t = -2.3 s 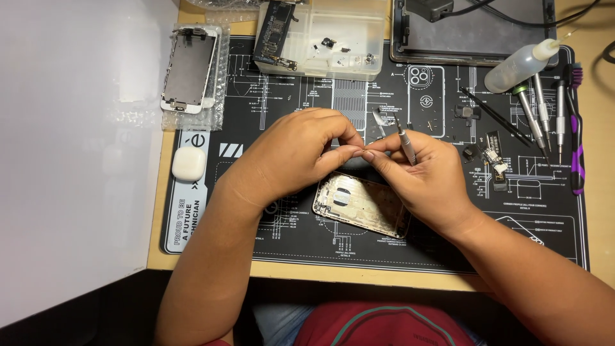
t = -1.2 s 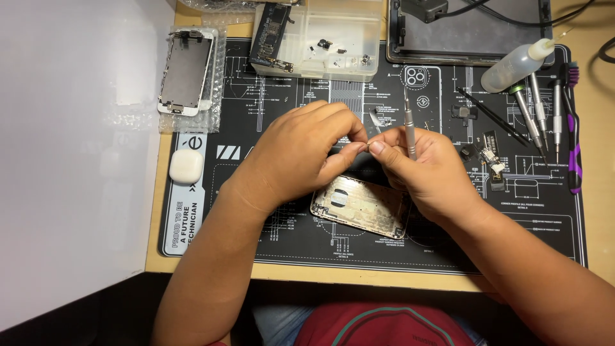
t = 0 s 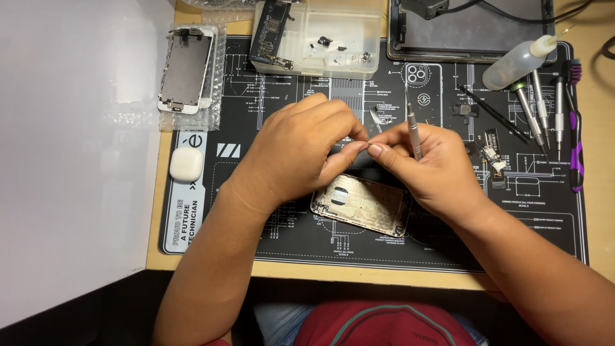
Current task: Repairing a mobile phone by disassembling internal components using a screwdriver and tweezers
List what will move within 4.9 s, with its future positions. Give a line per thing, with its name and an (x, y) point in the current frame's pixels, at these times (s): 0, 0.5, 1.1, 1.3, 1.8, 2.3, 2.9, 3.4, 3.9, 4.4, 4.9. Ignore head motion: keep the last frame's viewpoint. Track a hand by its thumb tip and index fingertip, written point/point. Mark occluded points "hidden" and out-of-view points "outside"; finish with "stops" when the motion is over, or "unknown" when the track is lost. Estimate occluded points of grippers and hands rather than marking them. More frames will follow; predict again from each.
gold phone back housing: (360, 205) (360, 205) (358, 205) (358, 205) (358, 205) (357, 205) (357, 219) (363, 229) (366, 238) (366, 200) (361, 200)
silver screwdriver with red cap: (414, 135) (390, 151) (374, 167) (374, 167) (374, 166) (373, 166) (376, 163) (377, 158) (376, 162) (406, 142) (404, 141)
tiny metal phone part: (369, 144) hidden hidden hidden hidden hidden (345, 185) (346, 190) (349, 198) hidden hidden
left hand: (362, 143)/(352, 142) (321, 166)/(319, 174) (334, 174)/(327, 173) (334, 174)/(325, 174) (339, 174)/(331, 172) (340, 174)/(331, 171) (329, 185)/(329, 182) (335, 191)/(338, 190) (343, 198)/(344, 196) (351, 168)/(355, 158) (353, 172)/(359, 161)
right hand: (372, 150)/(371, 149) (375, 173)/(408, 178) (368, 186)/(392, 186) (369, 184)/(391, 186) (372, 184)/(390, 186) (371, 183)/(390, 186) (361, 187)/(388, 191) (355, 198)/(393, 181) (351, 205)/(388, 186) (364, 174)/(408, 173) (364, 172)/(406, 177)

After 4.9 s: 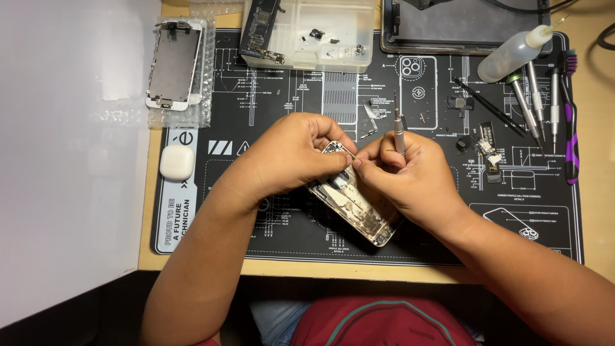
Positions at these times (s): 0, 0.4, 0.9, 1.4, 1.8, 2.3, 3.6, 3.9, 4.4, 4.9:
gold phone back housing: (356, 195) (353, 189) (355, 183) (356, 194) (356, 192) (350, 216) (345, 202) stops
silver screwdriver with red cap: (399, 135) (404, 134) (414, 133) (404, 133) (404, 135) (387, 148) (396, 149) (431, 106) (386, 132) (391, 131)
left hand: (348, 167)/(353, 156) (347, 154)/(351, 141) (350, 146)/(353, 134) (349, 158)/(353, 146) (348, 153)/(359, 147) (330, 174)/(331, 180) (310, 171)/(310, 173) (310, 171)/(310, 174) (309, 171)/(302, 172) (307, 171)/(300, 171)
right hand: (359, 167)/(401, 171) (358, 161)/(406, 168) (368, 147)/(412, 171) (362, 158)/(401, 171) (362, 154)/(400, 173) (345, 178)/(390, 184) (364, 160)/(382, 177) (401, 106)/(407, 129) (379, 136)/(376, 130) (381, 137)/(381, 130)

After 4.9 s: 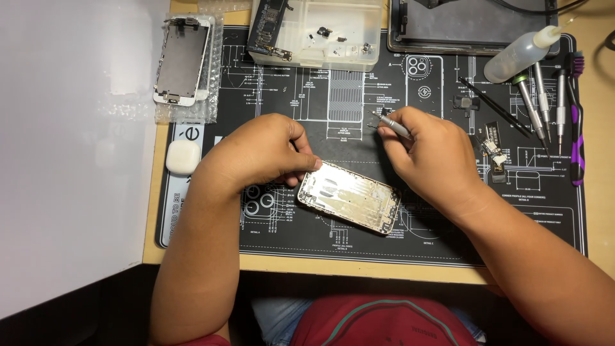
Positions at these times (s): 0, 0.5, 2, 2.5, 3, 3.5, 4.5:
silver screwdriver with red cap: (398, 129) (416, 115) (396, 122) (413, 108) (407, 125) (384, 146) (372, 159)
black flex cable: (380, 117) (372, 130) (370, 153) (357, 130) (376, 128) (356, 153) (341, 159)
left hand: (313, 167)/(306, 167) (313, 167)/(306, 166) (356, 159)/(355, 155) (344, 135)/(343, 133) (371, 130)/(358, 135) (356, 164)/(355, 148) (340, 165)/(349, 155)
right hand: (387, 135)/(387, 128) (379, 129)/(380, 127) (380, 149)/(383, 154) (389, 125)/(388, 133) (370, 150)/(377, 148) (354, 173)/(360, 176) (351, 176)/(347, 168)

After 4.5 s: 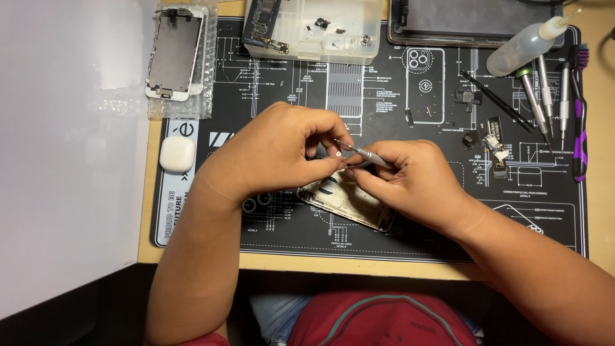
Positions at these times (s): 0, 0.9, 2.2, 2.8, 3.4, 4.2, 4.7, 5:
silver screwdriver with red cap: (371, 157) (383, 140) (365, 152) (364, 153) (366, 154) stops
black flex cable: (339, 158) (323, 169) (323, 174) (322, 175) (323, 175) (325, 176) (328, 179) (329, 180)
left hand: (338, 163)/(347, 153) (327, 166)/(319, 164) (326, 153)/(318, 155) (320, 154)/(320, 157) (324, 162)/(322, 159) (329, 161)/(324, 161) (335, 164)/(329, 163) (335, 163)/(332, 162)
right hand: (349, 174)/(345, 165) (367, 152)/(372, 156) (353, 173)/(377, 173) (351, 172)/(376, 174) (354, 173)/(379, 175) (352, 174)/(377, 179) stops

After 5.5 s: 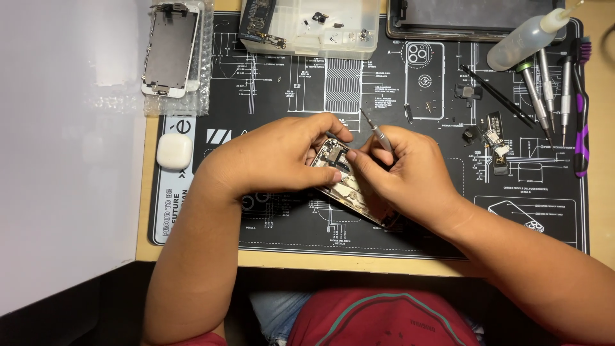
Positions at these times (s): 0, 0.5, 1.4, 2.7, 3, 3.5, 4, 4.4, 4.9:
gold phone back housing: (354, 184) (351, 185) (352, 180) (351, 166) (356, 153) (364, 145) (358, 146) (357, 148) (351, 148)
silver screwdriver with red cap: (382, 140) (380, 142) (383, 139) (398, 134) (411, 124) (427, 123) (426, 127) (425, 124) (421, 125)
black flex cable: (337, 159) (338, 161) (336, 160) (342, 142) (358, 123) (369, 114) (367, 116) (364, 117) (358, 120)
left hand: (333, 176)/(340, 142) (329, 165)/(341, 147) (307, 159)/(320, 145) (328, 111)/(317, 115) (346, 125)/(334, 111) (356, 112)/(355, 101) (353, 114)/(357, 108) (347, 117)/(353, 112) (341, 120)/(349, 117)
right hand: (359, 156)/(389, 170) (356, 159)/(386, 173) (350, 150)/(392, 166) (362, 137)/(369, 151) (374, 128)/(416, 159) (383, 124)/(417, 157) (380, 129)/(414, 160) (379, 130)/(415, 158) (385, 123)/(412, 154)

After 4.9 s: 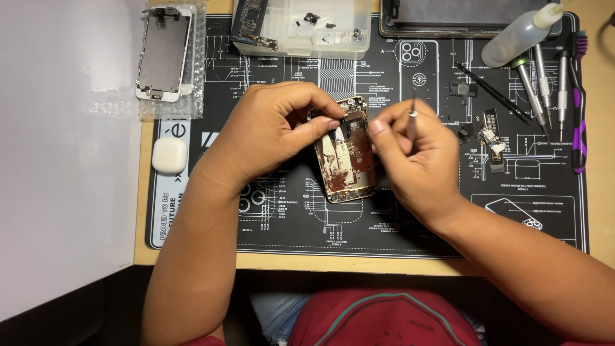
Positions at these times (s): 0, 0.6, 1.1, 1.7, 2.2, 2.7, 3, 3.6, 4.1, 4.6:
silver screwdriver with red cap: (412, 125) (439, 87) (462, 127) (447, 114) (440, 115) (443, 116) (451, 119) (386, 179) (374, 189) (381, 160)
right hand: (377, 124)/(404, 154) (424, 124)/(441, 114) (441, 122)/(435, 106) (438, 109)/(426, 105) (427, 113)/(415, 107) (433, 110)/(421, 109) (451, 115)/(423, 121) (378, 189)/(369, 179) (371, 192)/(386, 186) (372, 171)/(366, 155)

